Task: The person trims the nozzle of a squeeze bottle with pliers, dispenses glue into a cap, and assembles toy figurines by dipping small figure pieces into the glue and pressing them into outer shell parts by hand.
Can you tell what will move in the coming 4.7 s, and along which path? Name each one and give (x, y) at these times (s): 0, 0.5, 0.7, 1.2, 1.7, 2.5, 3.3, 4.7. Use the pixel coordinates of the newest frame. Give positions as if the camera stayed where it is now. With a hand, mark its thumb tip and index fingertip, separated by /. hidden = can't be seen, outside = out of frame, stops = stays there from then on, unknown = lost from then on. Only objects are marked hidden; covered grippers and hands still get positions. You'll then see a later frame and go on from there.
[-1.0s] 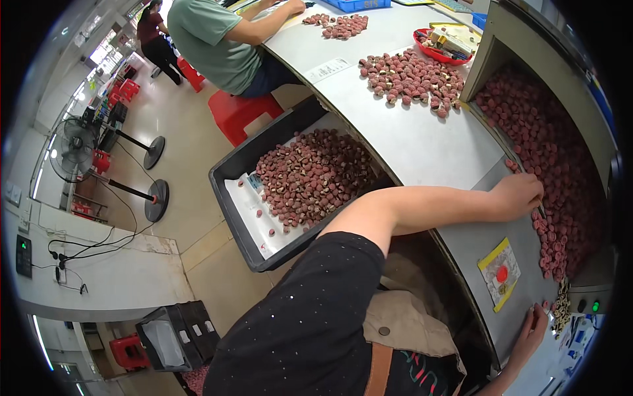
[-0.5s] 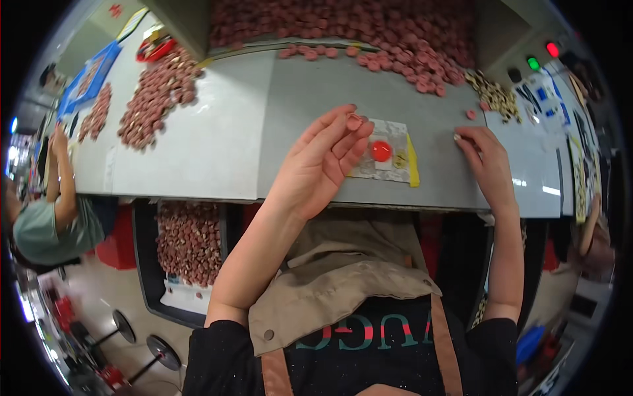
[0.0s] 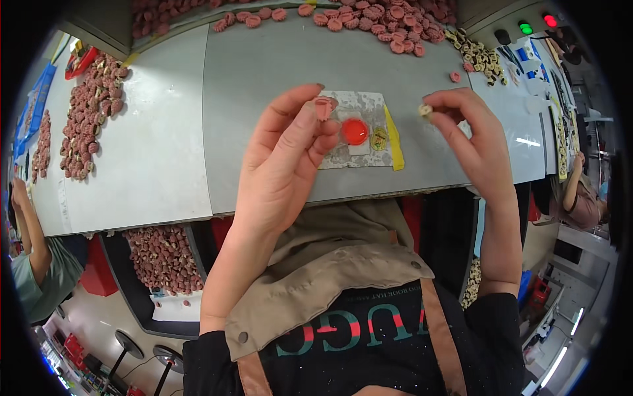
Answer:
pink ridged toy shell: (323, 108) (319, 107) (322, 109) (334, 114) (337, 119) hidden hidden hidden
small cream and black figure piece: (425, 111) (352, 132) (353, 129) (341, 119) (345, 123) (355, 143) hidden hidden
left hand: (300, 114)/(313, 86) (300, 115)/(314, 87) (301, 114)/(318, 90) (320, 115)/(339, 103) (331, 135)/(334, 110) (360, 158)/(335, 105) (430, 73)/(438, 57) (287, 124)/(308, 100)
right hand: (436, 118)/(432, 105) (369, 136)/(361, 122) (369, 134)/(361, 119) (364, 126)/(357, 105) (352, 140)/(356, 115) (345, 152)/(352, 132) (476, 63)/(474, 54) (440, 113)/(445, 93)

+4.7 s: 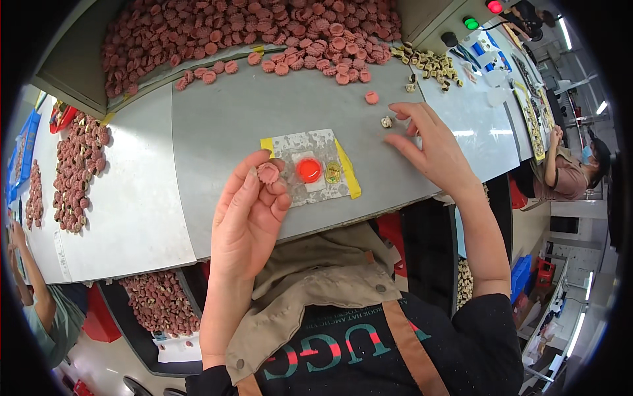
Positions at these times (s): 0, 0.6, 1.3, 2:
pink ridged toy shell: (268, 173) (268, 174) (280, 170) (282, 168)
small cream and black figure piece: (387, 123) (332, 160) (314, 162) (294, 167)
left hand: (247, 177)/(263, 151) (244, 179)/(266, 150) (258, 178)/(276, 153) (277, 185)/(274, 158)
right hand: (394, 136)/(397, 114) (349, 163)/(342, 148) (324, 171)/(316, 157) (301, 179)/(297, 159)

